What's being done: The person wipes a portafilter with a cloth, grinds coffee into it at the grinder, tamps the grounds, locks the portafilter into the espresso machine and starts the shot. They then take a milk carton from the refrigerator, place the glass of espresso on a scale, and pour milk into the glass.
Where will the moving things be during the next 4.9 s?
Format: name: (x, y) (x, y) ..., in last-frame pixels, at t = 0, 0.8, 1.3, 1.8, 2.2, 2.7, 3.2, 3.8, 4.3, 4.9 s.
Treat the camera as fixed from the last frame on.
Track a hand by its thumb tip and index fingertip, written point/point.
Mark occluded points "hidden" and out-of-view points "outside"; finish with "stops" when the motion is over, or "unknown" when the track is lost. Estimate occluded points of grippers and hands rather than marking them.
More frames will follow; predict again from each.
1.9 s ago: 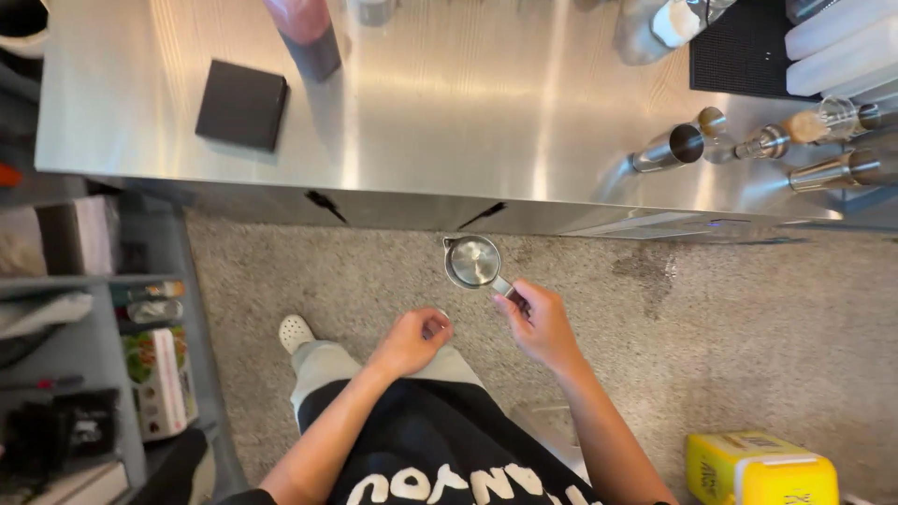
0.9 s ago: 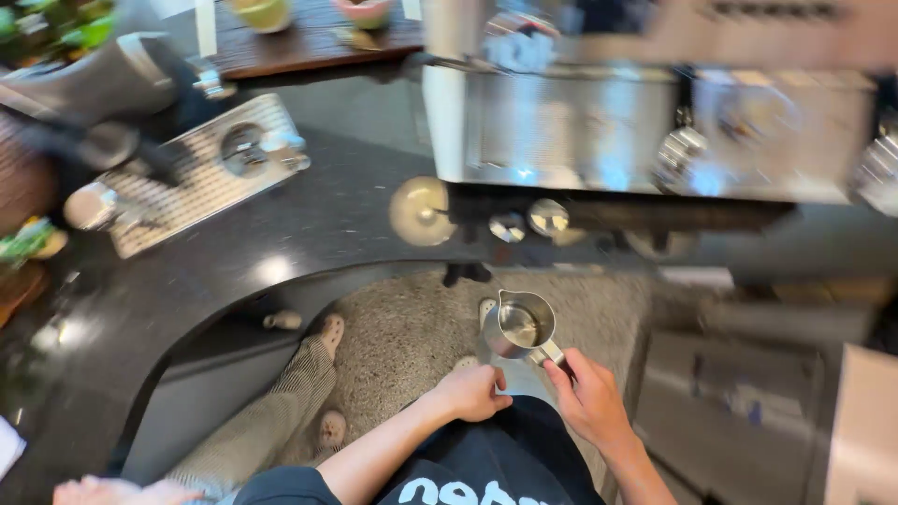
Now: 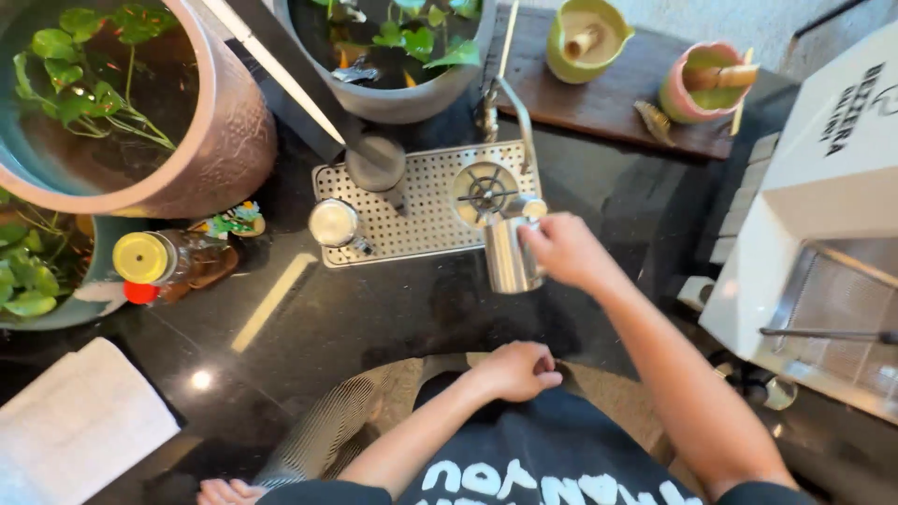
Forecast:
stainless steel milk pitcher: (512, 254) (543, 333) outside outside outside stops
stainless steel refrigerator door: outside outside outside outside outside outside (710, 492) (756, 487) outside outside
left hand: (555, 381)/(544, 371) (571, 457)/(564, 456) outside outside outside outside outside (697, 483)/(705, 451) outside/(645, 502) outside
right hand: (521, 229)/(536, 243) (610, 326)/(613, 354) outside outside outside outside outside outside (679, 500)/(687, 496) outside

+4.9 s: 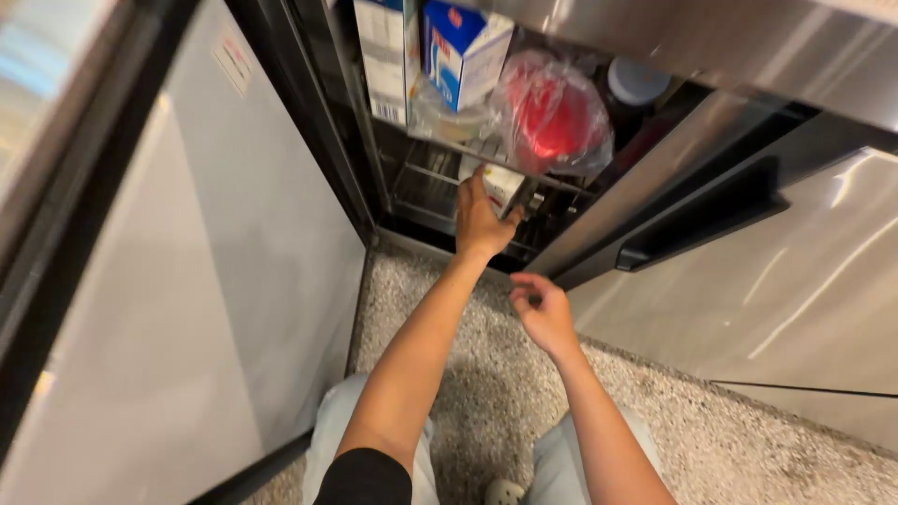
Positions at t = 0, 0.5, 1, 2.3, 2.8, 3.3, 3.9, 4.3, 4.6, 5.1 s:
blue and white milk carton: (464, 53) (466, 51) (474, 234) outside outside stops
left hand: (519, 209)/(482, 166) (499, 82)/outside (491, 263)/(425, 208) outside unknown
right hand: (520, 296)/(517, 280) (506, 293)/(503, 282) (480, 303)/(557, 215) outside outside unknown

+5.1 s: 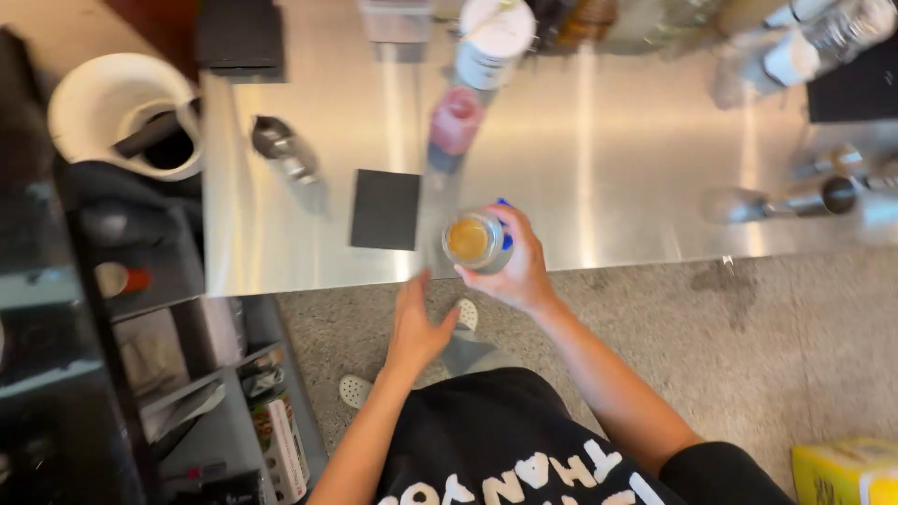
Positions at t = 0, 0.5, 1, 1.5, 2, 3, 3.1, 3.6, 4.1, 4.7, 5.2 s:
blue and white milk carton: (504, 229) (494, 231) (482, 231) (480, 233) (479, 233) (478, 237) (478, 236) (468, 239) (463, 247) (551, 272) (565, 252)
small glass of espresso: (473, 240) (565, 204) (539, 211) (532, 207) (532, 207) (532, 207) (532, 207) (532, 207) (532, 207) (532, 207) (503, 224)
left hand: (455, 310)/(424, 270) (520, 242)/(493, 202) (488, 247)/(484, 194) (473, 242)/(477, 207) (464, 238)/(475, 225) (456, 250)/(472, 237) (461, 247)/(469, 238) (475, 259)/(455, 219) (454, 253)/(451, 231) (527, 237)/(519, 170) (520, 241)/(489, 188)
right hand: (460, 267)/(490, 209) (550, 220)/(581, 180) (524, 233)/(562, 187) (494, 242)/(502, 211) (487, 251)/(493, 241) (482, 266)/(492, 229) (475, 274)/(491, 226) (460, 265)/(494, 235) (451, 271)/(475, 217) (538, 282)/(566, 250) (550, 268)/(575, 230)

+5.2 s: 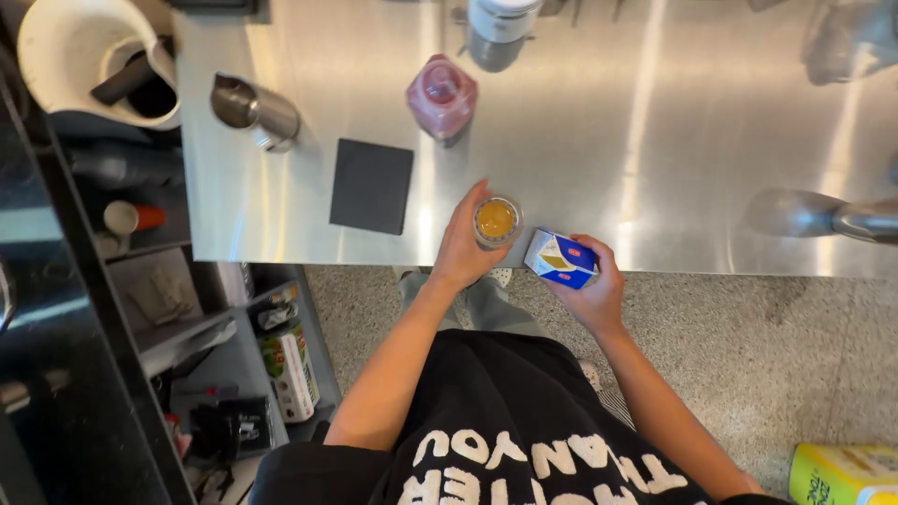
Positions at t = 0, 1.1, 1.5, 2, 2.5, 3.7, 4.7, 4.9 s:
blue and white milk carton: (563, 260) (466, 232) (468, 234) (470, 233) (473, 234) (471, 227) stops
small glass of espresso: (495, 220) (362, 176) (362, 176) (362, 176) (362, 176) (279, 228) (284, 216) (288, 215)
left hand: (511, 244)/(482, 179) (371, 251)/(315, 219) (398, 230)/(323, 200) (397, 233)/(325, 202) (401, 235)/(324, 205) (297, 240)/(209, 201) (297, 237)/(221, 179) (300, 237)/(223, 176)
right hand: (540, 277)/(577, 239) (443, 246)/(484, 214) (446, 248)/(487, 216) (449, 248)/(489, 216) (450, 250)/(488, 216) (397, 276)/(368, 225) (388, 239)/(401, 210) (395, 232)/(405, 202)

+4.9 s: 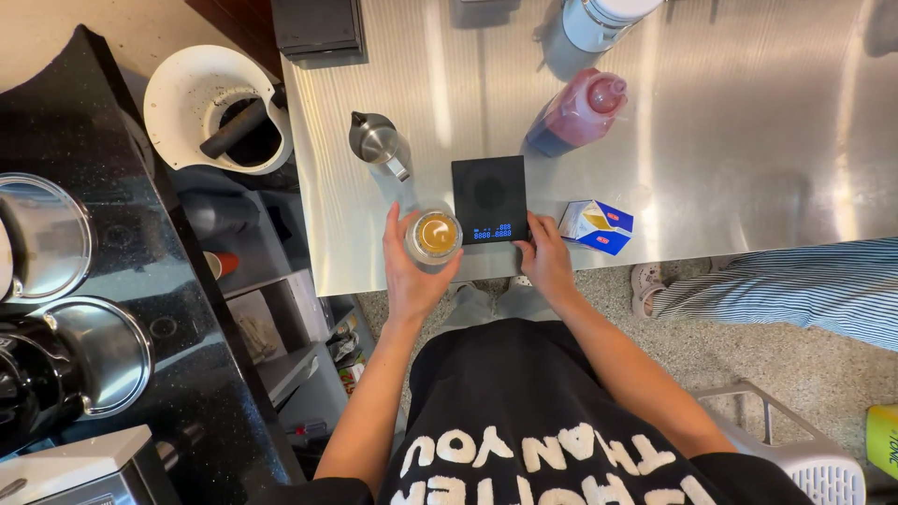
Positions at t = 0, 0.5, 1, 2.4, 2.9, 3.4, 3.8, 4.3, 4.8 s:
blue and white milk carton: (598, 226) (598, 226) (598, 226) (598, 226) (598, 226) (595, 228) (580, 217) (565, 204) (567, 204)
small glass of espresso: (435, 236) (449, 250) (459, 250) (493, 189) stops
left hand: (458, 255)/(392, 204) (481, 262)/(405, 227) (494, 262)/(414, 237) (522, 219)/(464, 153) (474, 257)/(428, 222) (503, 273)/(497, 268) (491, 267)/(486, 263) (455, 267)/(453, 264) (449, 267)/(447, 264)
right hand: (516, 241)/(525, 211) (527, 268)/(533, 231) (528, 274)/(529, 226) (548, 289)/(547, 258) (539, 282)/(534, 237) (578, 250)/(616, 202) (573, 247)/(599, 198) (567, 240)/(585, 184) (576, 241)/(587, 183)

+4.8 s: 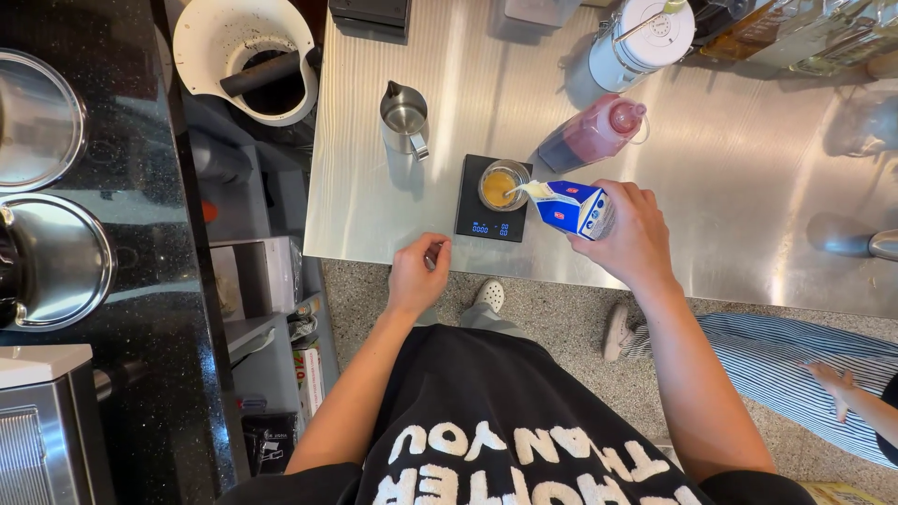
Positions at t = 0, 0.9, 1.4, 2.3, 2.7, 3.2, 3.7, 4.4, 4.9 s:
blue and white milk carton: (570, 208) (565, 204) (562, 209) (598, 208) (626, 227) (638, 208) (647, 207) stops
left hand: (448, 244)/(446, 242) (444, 247)/(444, 246) (443, 247)/(443, 245) (455, 244)/(455, 244) (527, 279)/(524, 273) (644, 232)/(622, 198) (648, 205)/(643, 191) (647, 233)/(632, 237) outside
right hand: (573, 241)/(594, 189) (562, 238)/(589, 188) (564, 242)/(586, 190) (580, 230)/(618, 191) (612, 239)/(650, 217) (627, 224)/(661, 191) (629, 222)/(660, 187) (714, 176)/(716, 166) (697, 95)/(703, 59)

